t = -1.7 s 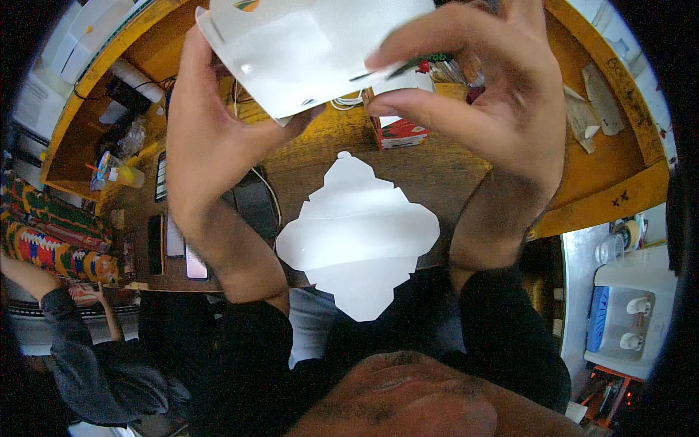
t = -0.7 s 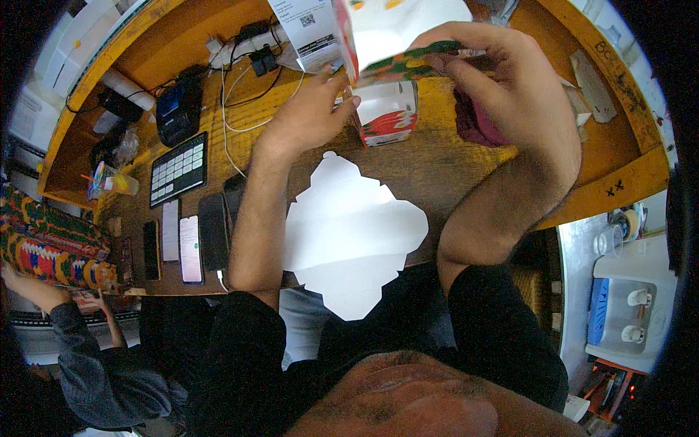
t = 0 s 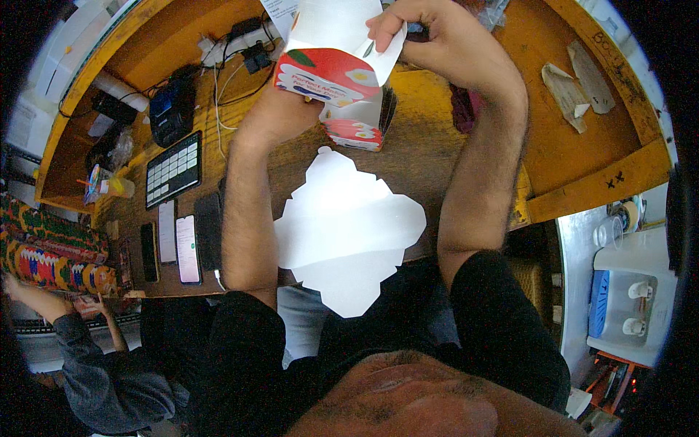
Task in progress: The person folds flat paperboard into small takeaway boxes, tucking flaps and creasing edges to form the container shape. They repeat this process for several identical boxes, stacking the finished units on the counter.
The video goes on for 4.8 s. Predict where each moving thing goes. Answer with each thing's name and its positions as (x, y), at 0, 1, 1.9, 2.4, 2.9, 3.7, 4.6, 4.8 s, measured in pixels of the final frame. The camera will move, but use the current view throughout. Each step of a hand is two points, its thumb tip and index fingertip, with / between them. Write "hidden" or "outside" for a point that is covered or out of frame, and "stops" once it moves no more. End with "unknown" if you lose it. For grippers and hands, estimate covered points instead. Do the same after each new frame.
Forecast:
colorful printed paperboard takeaway box: (336, 55) (350, 80) (363, 90) (364, 85) (322, 89) (246, 104) stops
stack of nested red and white takeaway boxes: (356, 123) (353, 129) (366, 122) (370, 120) (334, 126) (262, 145) stops
colorful printed paperboard takeaway box: (347, 231) (347, 231) (347, 231) (347, 231) (347, 231) (347, 231) (345, 224) (338, 208)
left hand: (321, 96)/(327, 74) (310, 93)/(323, 81) (332, 80)/(325, 60) (336, 79)/(323, 66) (299, 46)/(285, 22) (169, 49)/(161, 29) (119, 102)/(111, 69) (143, 101)/(135, 68)
right hand: (393, 51)/(388, 43) (387, 66)/(368, 53) (354, 46)/(340, 32) (365, 52)/(340, 32) (345, 69)/(322, 55) (369, 201)/(363, 150) (389, 188)/(396, 172) (387, 178)/(396, 165)

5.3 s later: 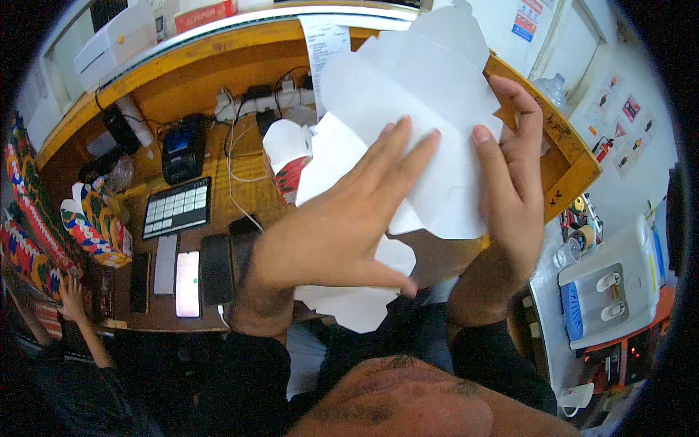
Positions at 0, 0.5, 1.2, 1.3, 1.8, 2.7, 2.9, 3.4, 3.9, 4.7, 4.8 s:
colorful printed paperboard takeaway box: (410, 137) (361, 68) (367, 122) (363, 125) (370, 117) (350, 154) (348, 159) (347, 169) (345, 168) (325, 161) (329, 161)
left hand: (407, 265)/(430, 139) (317, 111)/(300, 70) (348, 122)/(334, 91) (341, 120)/(326, 100) (356, 155)/(345, 93) (339, 135)/(317, 104) (344, 135)/(321, 101) (342, 142)/(317, 97) (343, 140)/(318, 95) (326, 121)/(293, 81) (330, 123)/(297, 81)
right hand: (484, 124)/(495, 83) (388, 139)/(427, 57) (368, 136)/(357, 98) (365, 156)/(353, 110) (367, 143)/(371, 68) (375, 117)/(362, 95) (380, 127)/(363, 105) (369, 133)/(362, 115) (372, 134)/(367, 121) (360, 130)/(347, 117) (363, 124)/(352, 105)

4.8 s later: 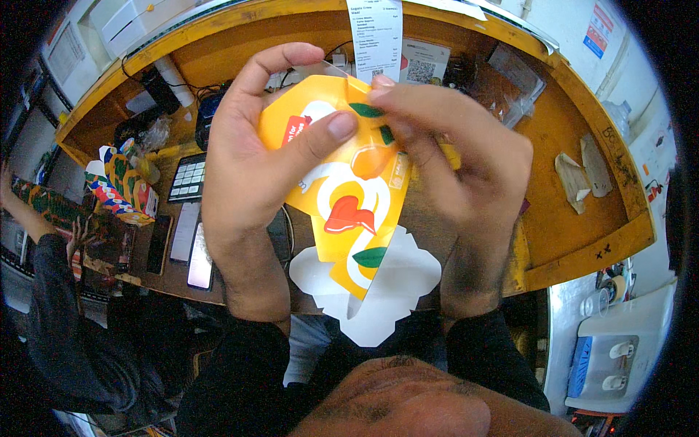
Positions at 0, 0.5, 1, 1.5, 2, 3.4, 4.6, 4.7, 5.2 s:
colorful printed paperboard takeaway box: (342, 175) (332, 138) (341, 106) (341, 128) (363, 87) (400, 72) (358, 65) (362, 85) (346, 57)
left hand: (353, 122)/(319, 61) (363, 138)/(309, 68) (352, 118)/(334, 75) (314, 80)/(284, 25) (270, 60)/(345, 32) (363, 128)/(366, 95) (365, 128)/(365, 92) (363, 120)/(364, 80) (381, 139)/(375, 91)
right hand: (399, 126)/(386, 101) (393, 120)/(385, 92) (392, 114)/(389, 100) (389, 119)/(397, 41) (417, 86)/(414, 21) (405, 106)/(409, 61) (410, 126)/(410, 103) (412, 120)/(414, 99) (415, 107)/(413, 96)

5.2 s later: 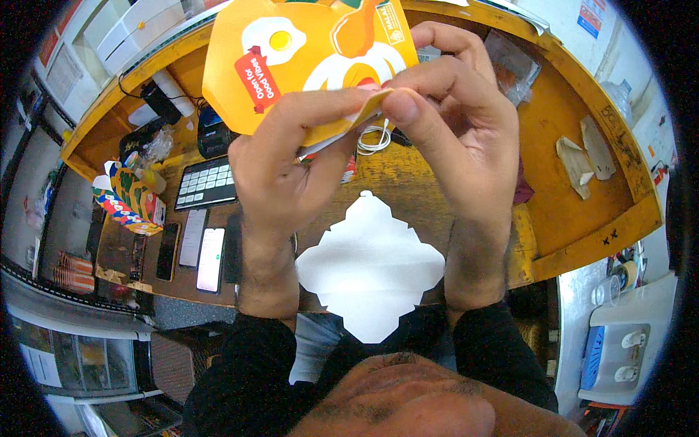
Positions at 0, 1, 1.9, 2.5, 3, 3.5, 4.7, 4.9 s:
colorful printed paperboard takeaway box: (317, 60) (302, 73) (321, 72) (312, 82) (333, 90) (323, 125) (336, 123) (328, 92)
left hand: (361, 136)/(347, 90) (314, 102)/(303, 70) (371, 115)/(334, 54) (373, 117)/(343, 75) (360, 183)/(352, 135) (239, 154)/(272, 72) (326, 179)/(344, 112) (327, 158)/(330, 99)
right hand: (389, 101)/(388, 90) (374, 116)/(390, 113) (392, 77)/(397, 66) (374, 89)/(373, 80) (433, 122)/outside (352, 162)/(365, 38) (367, 151)/(360, 85) (374, 138)/(363, 93)

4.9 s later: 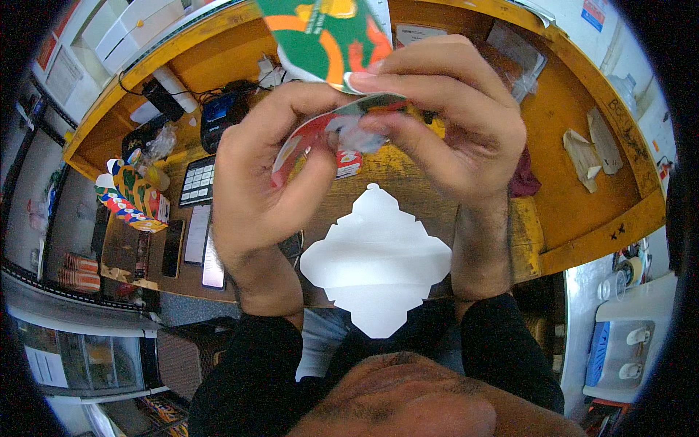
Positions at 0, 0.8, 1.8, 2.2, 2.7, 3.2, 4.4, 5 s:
colorful printed paperboard takeaway box: (333, 82) (293, 51) (320, 59) (317, 55) (319, 59) (291, 81) (319, 52) (364, 81)
left hand: (333, 150)/(334, 89) (320, 123)/(321, 107) (311, 83)/(304, 49) (317, 84)/(298, 47) (365, 130)/(314, 46) (427, 212)/(386, 89) (309, 74)/(282, 29) (360, 124)/(358, 92)
right hand: (381, 129)/(369, 81) (354, 129)/(360, 84) (383, 97)/(398, 78) (393, 98)/(409, 72) (408, 87)/(421, 59) (416, 76)/(419, 46) (392, 115)/(402, 98) (389, 108)/(381, 68)

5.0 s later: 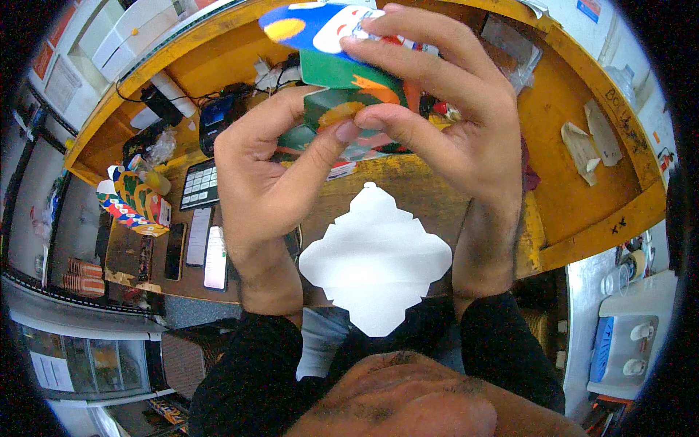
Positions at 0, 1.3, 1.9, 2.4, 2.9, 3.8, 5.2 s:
colorful printed paperboard takeaway box: (349, 82) (334, 143) (326, 145) (317, 140) (331, 131) (360, 124) (295, 80)
left hand: (347, 125)/(345, 93) (338, 131)/(337, 94) (324, 120)/(331, 97) (312, 109)/(321, 89) (344, 130)/(336, 87) (372, 203)/(349, 127) (311, 132)/(269, 81)
right hand: (376, 108)/(366, 68) (397, 86)/(387, 62) (390, 112)/(375, 97) (379, 121)/(365, 102) (383, 98)/(362, 61) (365, 176)/(370, 32) (345, 92)/outside

